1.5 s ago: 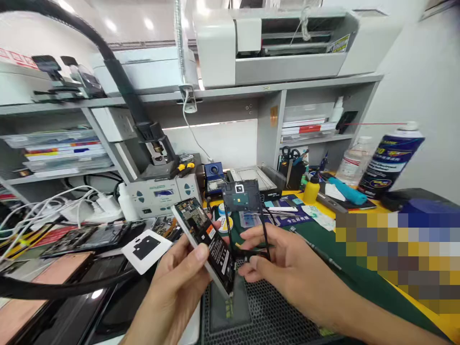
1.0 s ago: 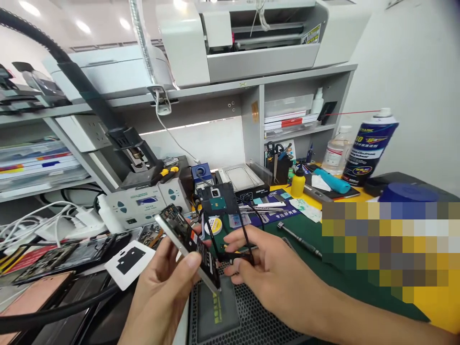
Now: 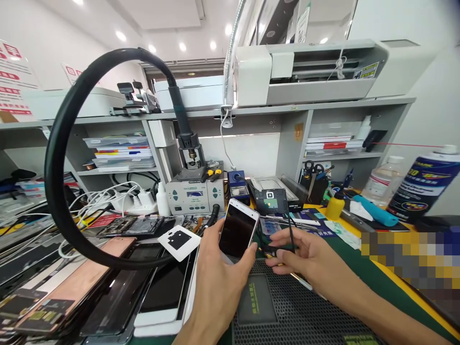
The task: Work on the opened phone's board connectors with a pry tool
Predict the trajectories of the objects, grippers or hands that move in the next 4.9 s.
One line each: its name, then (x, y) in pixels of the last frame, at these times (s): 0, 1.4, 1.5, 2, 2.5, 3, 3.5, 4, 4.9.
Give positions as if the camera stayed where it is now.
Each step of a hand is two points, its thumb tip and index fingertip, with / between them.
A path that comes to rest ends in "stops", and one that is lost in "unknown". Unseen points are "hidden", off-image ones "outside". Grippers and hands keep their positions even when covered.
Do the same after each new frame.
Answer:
opened smartphone with exposed battery: (237, 231) (231, 230) (231, 231) (235, 231) (221, 232) (240, 226) (197, 217) (173, 217) (213, 227)
black phone midframe cover: (275, 221) (275, 221) (275, 221) (276, 221) (273, 220) (269, 251) (240, 246) (216, 250) (220, 237)
left hand: (250, 242)/(230, 219) (248, 231)/(227, 223) (247, 232)/(227, 223) (249, 236)/(231, 226) (213, 218)/(234, 218) (247, 245)/(218, 210) (186, 207)/(206, 206) (158, 210)/(180, 200) (203, 214)/(227, 211)
right hand: (271, 249)/(271, 241) (272, 247)/(271, 240) (271, 247)/(271, 241) (273, 247)/(272, 240) (277, 248)/(272, 235) (265, 266)/(260, 250) (241, 237)/(238, 236) (225, 252)/(222, 252) (254, 267)/(249, 267)

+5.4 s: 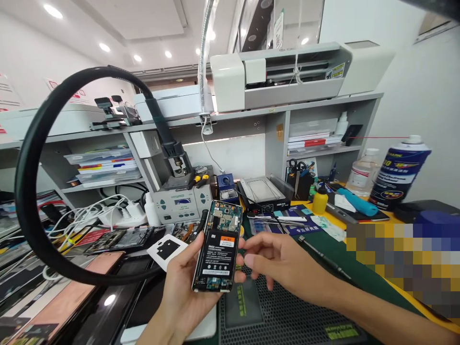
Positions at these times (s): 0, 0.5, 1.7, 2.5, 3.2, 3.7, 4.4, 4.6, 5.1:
opened smartphone with exposed battery: (218, 247) (228, 255) (245, 275) (239, 256) (247, 273) (243, 283) (245, 277) (244, 276) (249, 279)
left hand: (208, 233)/(228, 235) (219, 244)/(236, 235) (236, 272)/(250, 246) (226, 267)/(229, 227) (223, 300)/(227, 253) (221, 305)/(235, 266) (216, 294)/(224, 262) (216, 291)/(223, 258) (214, 294)/(222, 253)
right hand: (243, 260)/(240, 255) (240, 258)/(243, 255) (250, 254)/(242, 259) (250, 300)/(242, 230) (271, 290)/(251, 258) (272, 294)/(254, 294) (267, 242)/(265, 255) (268, 242)/(265, 258) (267, 259)/(261, 265)

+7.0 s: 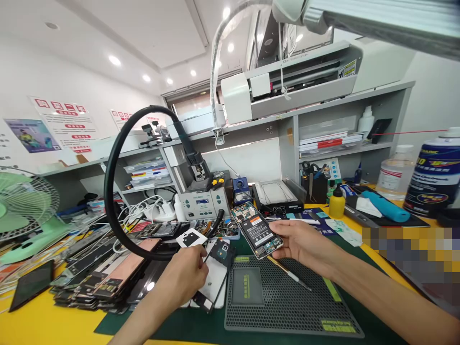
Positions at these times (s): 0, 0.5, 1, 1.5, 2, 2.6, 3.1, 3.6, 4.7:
opened smartphone with exposed battery: (257, 230) (256, 231) (256, 233) (256, 233) (256, 233) (256, 234) (255, 231) (251, 229) (221, 224)
black phone midframe cover: (214, 271) (190, 236) stops
gold-handled pry tool: (288, 272) (288, 272) (288, 272) (288, 272) (288, 272) (288, 272) (288, 272) (288, 272) (272, 240)
left hand: (209, 262)/(204, 258) (191, 230)/(188, 230) (191, 236)/(188, 233) (190, 240)/(187, 236) (188, 236)/(184, 234) (188, 232)/(187, 227) (212, 206)/(220, 214) (227, 204)/(259, 210) (202, 201)/(231, 203)
right hand: (266, 224)/(261, 227) (265, 224)/(260, 226) (265, 225)/(260, 229) (265, 226)/(261, 230) (265, 227)/(263, 232) (266, 228)/(263, 232) (264, 225)/(261, 230) (262, 226)/(256, 230) (278, 261)/(283, 261)

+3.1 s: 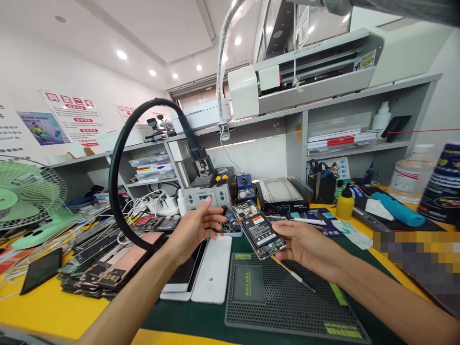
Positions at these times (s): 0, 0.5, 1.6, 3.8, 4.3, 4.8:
opened smartphone with exposed battery: (259, 229) (255, 227) (224, 221) (239, 243) stops
gold-handled pry tool: (292, 273) (292, 273) (275, 239) hidden hidden (285, 249)
left hand: (215, 202)/(223, 211) (230, 200)/(263, 208) (205, 197)/(234, 199) (226, 212)/(253, 220) (226, 213)/(251, 220) (225, 216)/(250, 222)
right hand: (269, 223)/(265, 228) (266, 224)/(260, 228) (281, 260)/(287, 261) unknown

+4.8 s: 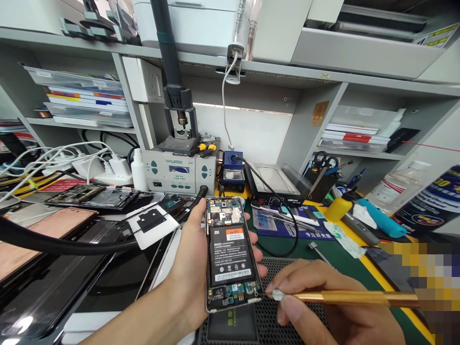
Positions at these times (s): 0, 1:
gold-handled pry tool: (341, 298) (312, 259)
right hand: (283, 293)/(281, 310) (268, 265)/(270, 279)

